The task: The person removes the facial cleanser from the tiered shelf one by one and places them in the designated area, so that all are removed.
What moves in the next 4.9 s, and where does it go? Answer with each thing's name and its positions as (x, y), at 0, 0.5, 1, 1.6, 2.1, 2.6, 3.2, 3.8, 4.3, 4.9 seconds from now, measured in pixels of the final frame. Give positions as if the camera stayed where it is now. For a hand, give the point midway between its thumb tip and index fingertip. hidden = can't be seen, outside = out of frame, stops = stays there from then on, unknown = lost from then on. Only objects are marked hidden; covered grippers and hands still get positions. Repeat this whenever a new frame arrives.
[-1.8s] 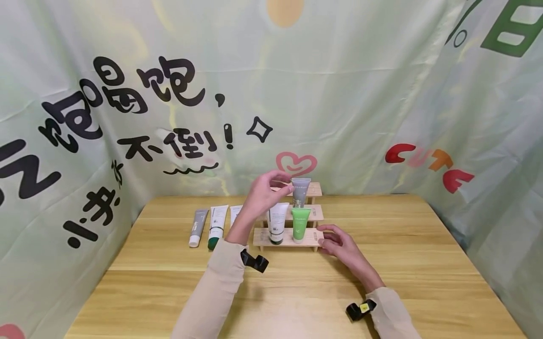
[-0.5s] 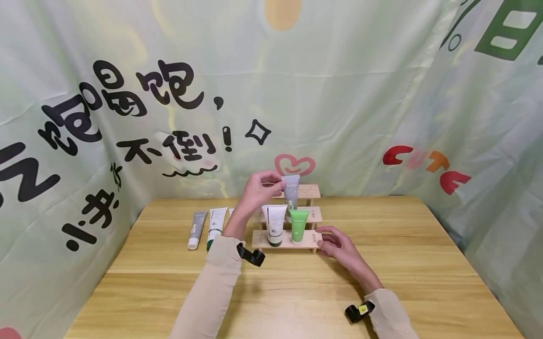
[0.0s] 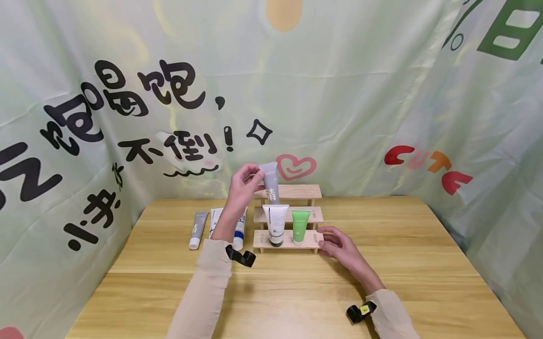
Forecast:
gray cleanser tube with white cap: (271, 183) (251, 190) (236, 208) (232, 226) (235, 244) (240, 259) (239, 274) (237, 278) stops
left hand: (268, 173) (245, 173) (232, 190) (230, 214) (232, 232) (237, 248) (237, 264) (237, 265) (233, 268) (233, 260)

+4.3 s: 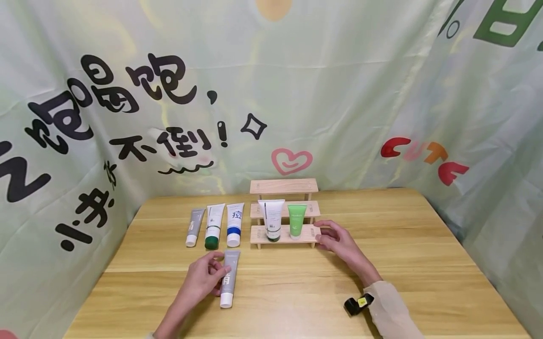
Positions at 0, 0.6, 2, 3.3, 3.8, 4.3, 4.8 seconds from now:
white cleanser tube with dark green cap: (273, 220) (273, 220) (273, 220) (273, 220) (268, 219) (260, 218) (253, 215)
left hand: (231, 264) (230, 257) (268, 214) (273, 216) (268, 214) (260, 214) (251, 211)

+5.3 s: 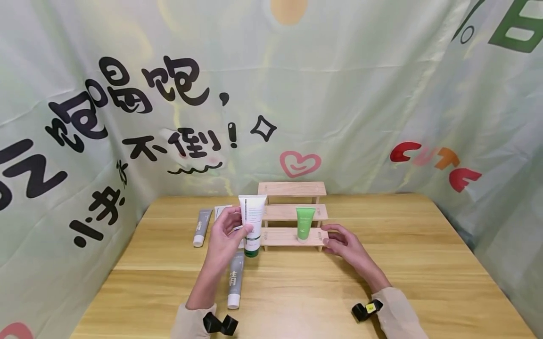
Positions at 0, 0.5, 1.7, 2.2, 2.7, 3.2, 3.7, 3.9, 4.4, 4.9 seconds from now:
white cleanser tube with dark green cap: (252, 225) (239, 236) (213, 268) (212, 278) (213, 282) stops
left hand: (252, 220) (237, 230) (211, 254) (212, 262) (213, 266) (214, 267) (212, 269) (211, 265) (229, 251) (263, 239)

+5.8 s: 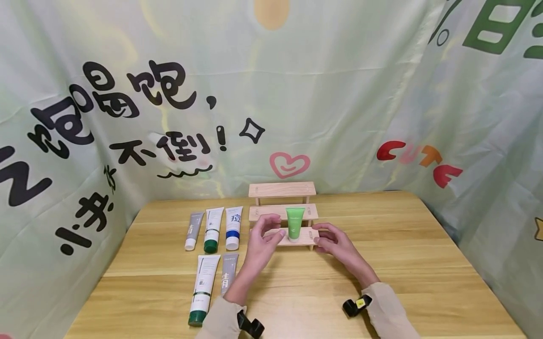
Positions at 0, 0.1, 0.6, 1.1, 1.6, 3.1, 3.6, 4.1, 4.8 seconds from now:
light green cleanser tube: (294, 223) (294, 223) (294, 223) (294, 224) (288, 225) (242, 227) (227, 235) (211, 245) (190, 260)
left hand: (287, 226) (290, 225) (297, 224) (297, 225) (291, 224) (244, 228) (227, 234) (209, 240) (188, 255)

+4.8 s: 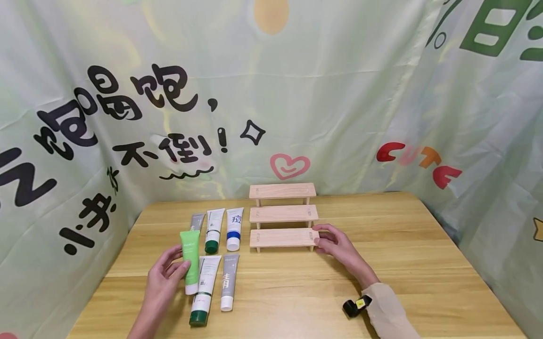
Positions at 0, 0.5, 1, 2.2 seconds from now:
light green cleanser tube: (191, 261) (182, 275) (183, 283) hidden
left hand: (190, 255) (182, 266) (184, 272) unknown

